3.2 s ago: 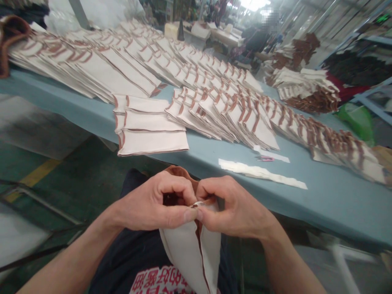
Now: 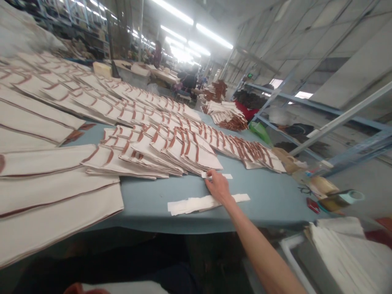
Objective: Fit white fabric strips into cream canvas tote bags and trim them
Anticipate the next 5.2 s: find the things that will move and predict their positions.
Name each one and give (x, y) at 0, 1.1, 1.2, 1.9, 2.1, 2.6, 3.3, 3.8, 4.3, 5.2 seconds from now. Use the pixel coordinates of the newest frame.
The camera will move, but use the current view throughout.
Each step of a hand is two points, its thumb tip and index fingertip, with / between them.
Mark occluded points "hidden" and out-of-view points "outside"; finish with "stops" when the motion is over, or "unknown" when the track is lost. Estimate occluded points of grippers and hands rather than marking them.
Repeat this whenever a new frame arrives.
short white fabric strip: (217, 176) (138, 231) (78, 289) hidden hidden hidden hidden hidden hidden outside
right hand: (204, 178)/(207, 173) (166, 186)/(170, 189) (144, 204)/(149, 207) outside/(103, 288) outside/(100, 276) outside/(99, 274) outside outside outside outside

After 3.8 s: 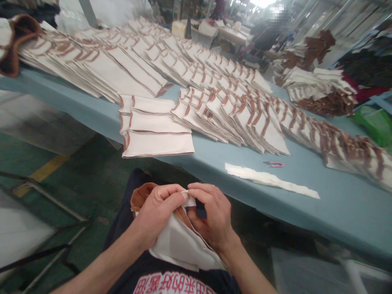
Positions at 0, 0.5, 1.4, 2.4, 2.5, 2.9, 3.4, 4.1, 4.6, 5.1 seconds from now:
cream canvas tote bag with brown lining: (178, 239) (174, 240) (155, 245) (165, 228) (166, 231) (166, 228) (169, 226) (166, 209) (165, 206) (166, 205)
short white fabric strip: (190, 200) (187, 205) (173, 228) (188, 222) (190, 221) (191, 219) (192, 217) (193, 215) (183, 215) (182, 217)
left hand: (190, 196)/(188, 207) (187, 197)/(181, 216) unknown
right hand: (193, 202)/(187, 195) (190, 205)/(183, 206) (169, 223)/(169, 232) (180, 218)/(186, 232) (181, 217)/(187, 229) (181, 212)/(188, 221) (182, 211)/(187, 217) (182, 209)/(187, 213) (183, 207)/(187, 214) (183, 208)/(190, 217)

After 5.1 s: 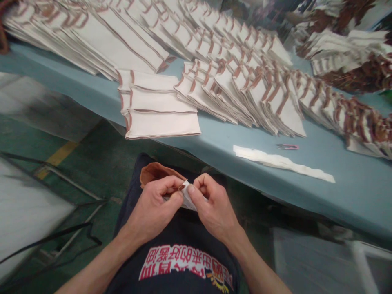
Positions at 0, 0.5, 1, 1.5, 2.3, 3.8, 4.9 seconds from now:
cream canvas tote bag with brown lining: (171, 185) (171, 181) (176, 197) (165, 186) (187, 193) (186, 204) (200, 198)
short white fabric strip: (189, 196) (194, 203) (185, 195) (198, 223) (203, 237) (211, 250) (220, 250)
left hand: (179, 194)/(189, 197) (182, 196)/(188, 201) (176, 189)/(182, 193) (168, 189)/(181, 192) (179, 191)/(186, 195) (188, 194)/(179, 215) (211, 191)/(195, 213)
right hand: (189, 187)/(196, 197) (193, 186)/(197, 196) (186, 186)/(189, 189) (215, 203)/(215, 195) (192, 190)/(203, 199) (208, 207)/(208, 215) (215, 200)/(217, 210)

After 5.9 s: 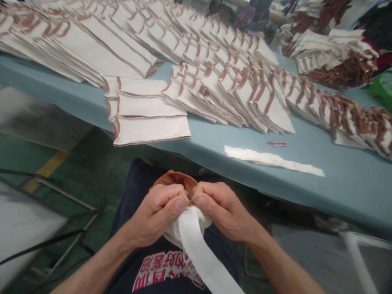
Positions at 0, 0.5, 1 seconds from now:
cream canvas tote bag with brown lining: (179, 208) (177, 207) (178, 223)
short white fabric strip: (201, 253) (200, 256) (209, 260)
left hand: (191, 198)/(173, 218) (192, 204)/(174, 222) (195, 230)/(182, 246)
right hand: (192, 200)/(207, 215) (187, 214)/(209, 218) (200, 221)/(209, 228)

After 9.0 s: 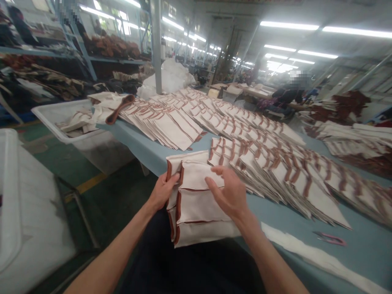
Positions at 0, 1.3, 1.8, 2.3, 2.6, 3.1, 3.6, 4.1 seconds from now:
cream canvas tote bag with brown lining: (207, 214) hidden hidden hidden outside (237, 283) outside outside
small stack of cream canvas tote bags: (196, 176) (186, 177) (196, 175) (198, 177) stops
left hand: (183, 174)/(183, 173) (170, 153)/(169, 154) (180, 152)/(177, 151) (184, 167)/(182, 165) (229, 264)/(239, 259) (229, 286)/outside (232, 290)/outside (233, 273)/outside

